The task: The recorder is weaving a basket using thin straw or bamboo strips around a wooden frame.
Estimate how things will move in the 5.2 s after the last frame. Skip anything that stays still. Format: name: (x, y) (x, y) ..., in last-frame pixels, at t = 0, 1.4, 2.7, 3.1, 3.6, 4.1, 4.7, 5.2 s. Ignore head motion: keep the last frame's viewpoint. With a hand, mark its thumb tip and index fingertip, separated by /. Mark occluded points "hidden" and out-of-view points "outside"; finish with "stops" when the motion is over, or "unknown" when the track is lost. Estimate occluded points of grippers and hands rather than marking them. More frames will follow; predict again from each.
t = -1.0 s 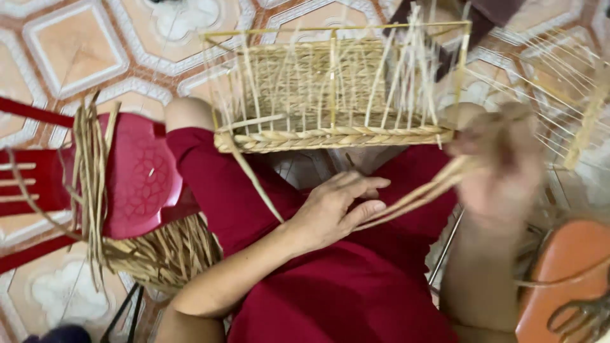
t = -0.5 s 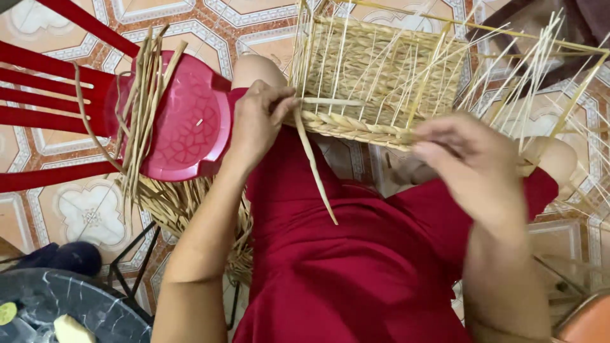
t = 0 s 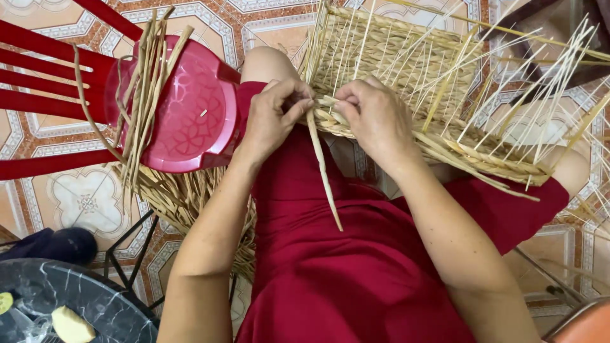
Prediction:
woven straw basket with frame: (438, 95) (447, 90) (458, 93) (457, 97) (452, 93) stops
long straw weaving strands: (448, 158) (372, 160) (456, 161) (401, 58) (438, 80) (428, 119) (448, 128) (434, 157)
left hand: (312, 103)/(307, 95) (322, 101)/(323, 100) (349, 116)/(353, 113) (345, 104)/(335, 104) (347, 99)/(347, 102) (347, 104)/(353, 104) (349, 118)/(359, 109) (336, 97)/(332, 84)
right hand: (336, 108)/(342, 104) (343, 100)/(338, 88) (369, 122)/(368, 113) (372, 113)/(373, 91) (379, 120)/(369, 116) (365, 137)/(366, 121) (373, 114)/(375, 109) (391, 146)/(386, 141)

